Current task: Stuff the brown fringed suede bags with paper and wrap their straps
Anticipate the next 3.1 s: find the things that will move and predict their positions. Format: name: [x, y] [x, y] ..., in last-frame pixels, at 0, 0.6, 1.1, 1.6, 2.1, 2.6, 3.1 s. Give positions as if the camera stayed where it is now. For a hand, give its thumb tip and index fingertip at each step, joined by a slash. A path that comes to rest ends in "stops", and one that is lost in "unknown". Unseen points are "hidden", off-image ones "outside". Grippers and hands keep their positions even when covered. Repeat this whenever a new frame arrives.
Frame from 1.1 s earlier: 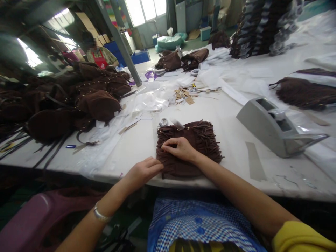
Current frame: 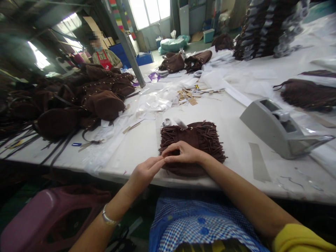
left hand: [159, 167]/[168, 160] [155, 172]/[160, 170] [181, 176]/[184, 164] [158, 154]/[163, 151] [149, 147]/[147, 150] [167, 142]/[170, 132] [152, 159]/[154, 164]
right hand: [166, 162]/[162, 158] [168, 152]/[162, 146] [176, 133]/[170, 128] [188, 125]/[180, 119] [192, 123]/[185, 115] [238, 139]/[236, 133] [226, 147]/[224, 147]

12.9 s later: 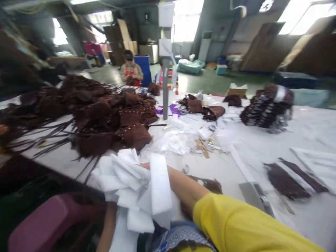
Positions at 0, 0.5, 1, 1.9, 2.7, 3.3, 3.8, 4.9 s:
bundle of white foam strips: [135, 188] [201, 125] stops
white foam strip: hidden hidden hidden [132, 221] [132, 221] [135, 220] [142, 226] [137, 219]
white foam strip: hidden hidden hidden [131, 241] [140, 242] [143, 224] [150, 222] [146, 215]

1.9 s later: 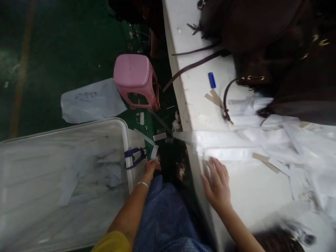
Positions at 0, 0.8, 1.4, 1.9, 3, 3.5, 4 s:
white foam strip: [160, 137] [160, 137] [161, 138] [166, 155] [171, 153] [232, 226] hidden
white foam strip: [154, 152] [153, 150] [162, 146] [170, 159] [176, 158] [236, 217] hidden
left hand: [156, 157]/[155, 157] [157, 148]/[157, 146] [162, 143]/[160, 142] [168, 161]/[165, 160] [169, 152]/[169, 151] unknown

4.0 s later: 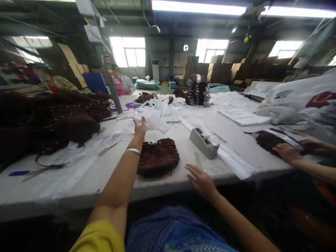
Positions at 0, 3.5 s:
white foam strip: [158, 124] [169, 127]
left hand: [147, 117]/[140, 117] [157, 175]/[161, 166]
right hand: [190, 176]/[185, 169] [186, 193]/[182, 193]

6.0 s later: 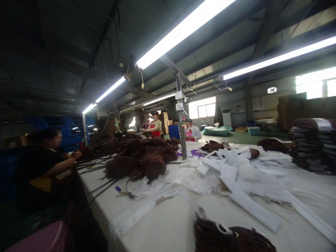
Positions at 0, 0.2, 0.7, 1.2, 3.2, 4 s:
brown fringed suede bag: [231, 239] [231, 239] outside outside outside outside
white foam strip: [257, 209] [257, 209] [257, 209] [257, 209] [244, 198] outside

